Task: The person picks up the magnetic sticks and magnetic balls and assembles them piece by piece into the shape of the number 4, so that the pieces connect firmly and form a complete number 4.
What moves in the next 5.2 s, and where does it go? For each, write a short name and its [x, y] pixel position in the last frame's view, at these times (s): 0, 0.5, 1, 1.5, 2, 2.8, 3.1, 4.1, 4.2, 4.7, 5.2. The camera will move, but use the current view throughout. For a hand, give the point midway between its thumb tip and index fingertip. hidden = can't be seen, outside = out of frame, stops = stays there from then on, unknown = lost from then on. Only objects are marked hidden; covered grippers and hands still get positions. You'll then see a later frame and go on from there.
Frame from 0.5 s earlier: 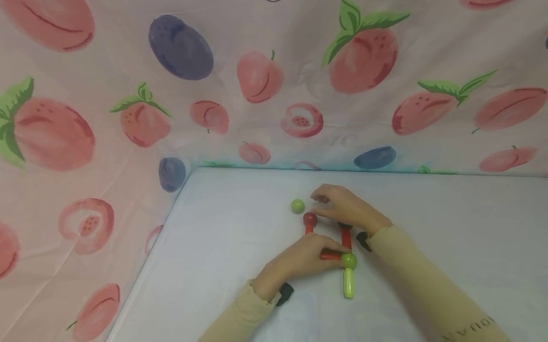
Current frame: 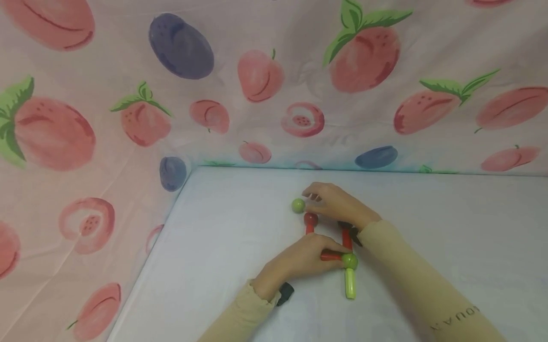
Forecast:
green magnetic ball: [299, 205] [299, 205] [298, 206] [299, 205] [304, 203] [315, 202] [318, 201] [340, 208] [342, 210] [352, 215] [359, 224]
left hand: [350, 260] [350, 261] [349, 262] [347, 261] [348, 259] [347, 254] [347, 252] [345, 244] [345, 244] [345, 243] [346, 251]
right hand: [305, 203] [301, 202] [299, 203] [299, 205] [306, 203] [317, 203] [321, 204] [343, 211] [345, 212] [353, 219] [361, 227]

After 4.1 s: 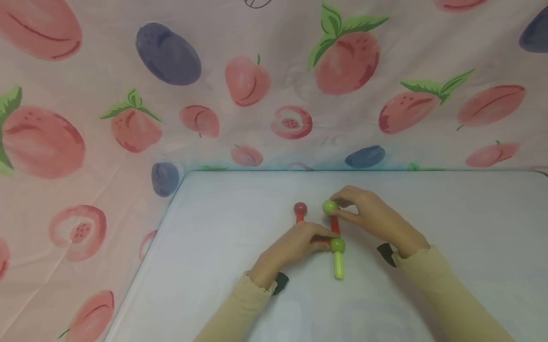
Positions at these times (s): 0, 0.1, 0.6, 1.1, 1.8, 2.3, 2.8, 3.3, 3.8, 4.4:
green magnetic ball: [330, 207] [332, 209] [341, 213] [348, 222] [355, 236] [355, 247] [350, 262] [349, 275] [347, 283] [345, 285]
left hand: [336, 243] [336, 242] [335, 241] [337, 250] [340, 259] stops
right hand: [333, 210] [335, 212] [342, 217] [350, 225] [358, 240] [357, 250] [353, 266] [351, 279] [347, 285] [344, 286]

